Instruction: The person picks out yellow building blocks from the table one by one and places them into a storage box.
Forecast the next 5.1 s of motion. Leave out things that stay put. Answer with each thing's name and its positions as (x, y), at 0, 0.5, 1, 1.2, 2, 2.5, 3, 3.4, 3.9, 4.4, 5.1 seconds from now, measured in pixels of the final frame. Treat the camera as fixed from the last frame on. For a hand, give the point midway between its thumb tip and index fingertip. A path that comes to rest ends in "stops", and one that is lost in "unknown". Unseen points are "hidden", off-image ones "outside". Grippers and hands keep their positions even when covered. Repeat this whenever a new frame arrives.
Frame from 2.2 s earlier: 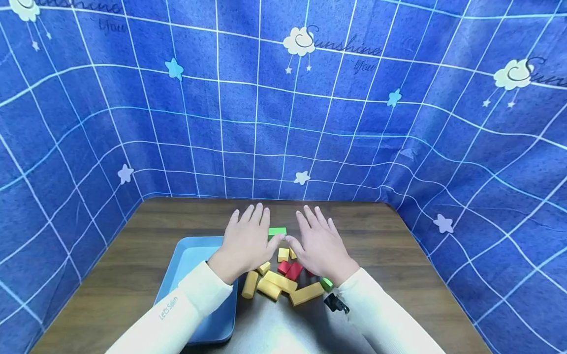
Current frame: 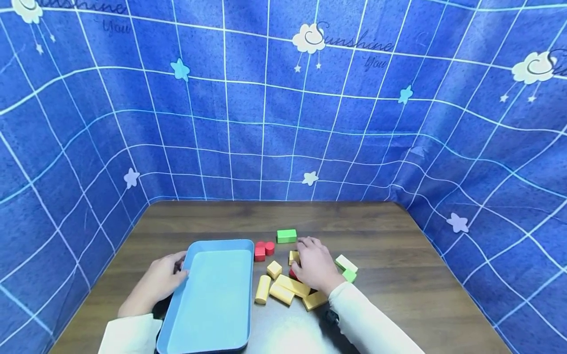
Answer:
small yellow cube block: (293, 258) (293, 258) (293, 258) (293, 257) (291, 257) (288, 256) (279, 255) (270, 257) (263, 258) (253, 260) (240, 271)
right hand: (288, 254) (288, 257) (287, 257) (288, 258) (286, 257) (282, 255) (271, 254) (264, 257) (255, 258) (245, 261) (232, 273)

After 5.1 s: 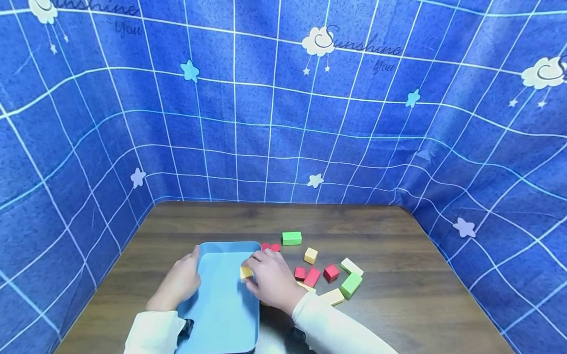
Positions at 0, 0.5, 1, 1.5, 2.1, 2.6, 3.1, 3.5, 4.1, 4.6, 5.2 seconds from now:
right hand: (238, 274) (236, 277) (236, 281) (237, 282) (238, 282) (239, 277) (248, 264) (257, 261) (264, 262) (266, 266) (268, 268)

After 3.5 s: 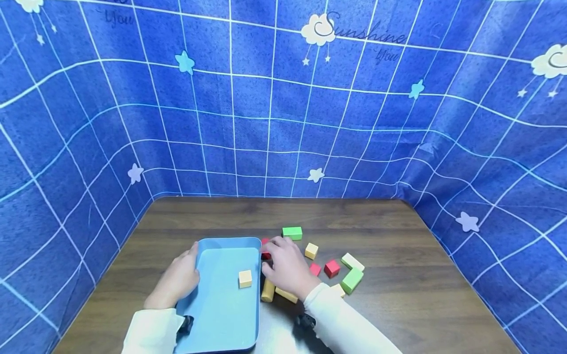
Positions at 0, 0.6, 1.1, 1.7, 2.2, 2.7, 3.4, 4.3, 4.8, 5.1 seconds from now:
small yellow cube block: (282, 266) (282, 266) (282, 266) (279, 264) (278, 263) (279, 263) (280, 260) (274, 259) (268, 262) (261, 269)
right hand: (257, 257) (263, 259) (266, 262) (267, 265) (268, 265) (270, 265) (270, 261) (263, 260) (257, 263) (249, 269)

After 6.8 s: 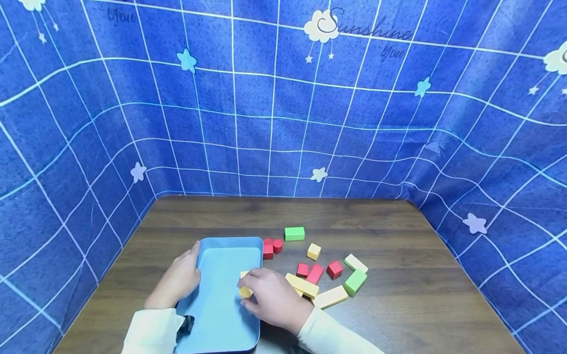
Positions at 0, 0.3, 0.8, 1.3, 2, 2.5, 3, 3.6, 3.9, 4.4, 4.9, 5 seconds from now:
right hand: (235, 295) (234, 297) (234, 300) (233, 301) (234, 303) (234, 305) (234, 305) (233, 304) (235, 297) (251, 283) (259, 281) (260, 281)

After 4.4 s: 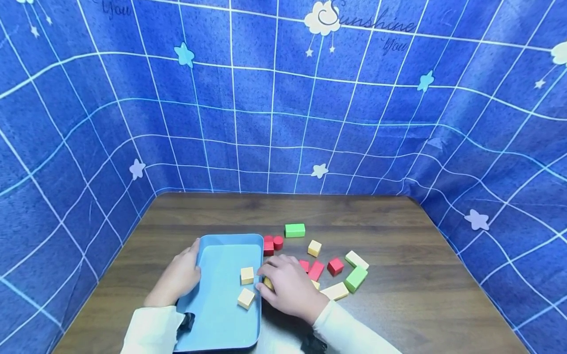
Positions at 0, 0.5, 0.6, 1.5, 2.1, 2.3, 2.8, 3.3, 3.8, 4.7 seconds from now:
yellow cylinder block: (268, 284) (268, 284) (268, 284) (269, 285) (269, 285) (269, 284) (270, 280) (269, 278) (264, 278) (254, 293)
right hand: (251, 281) (259, 279) (260, 279) (259, 285) (259, 284) (259, 284) (262, 279) (260, 277) (256, 278) (245, 294)

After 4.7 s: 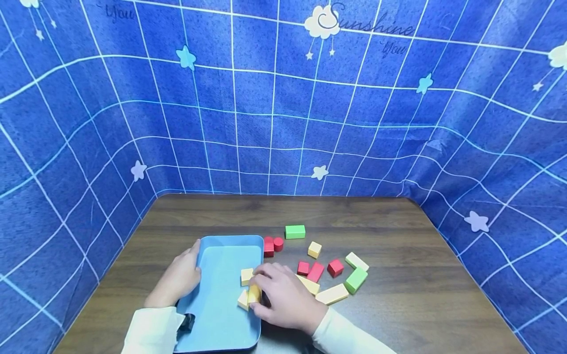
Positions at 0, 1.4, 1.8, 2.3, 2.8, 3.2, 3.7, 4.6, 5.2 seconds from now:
yellow cylinder block: (254, 294) (253, 309) stops
right hand: (245, 295) (243, 311) stops

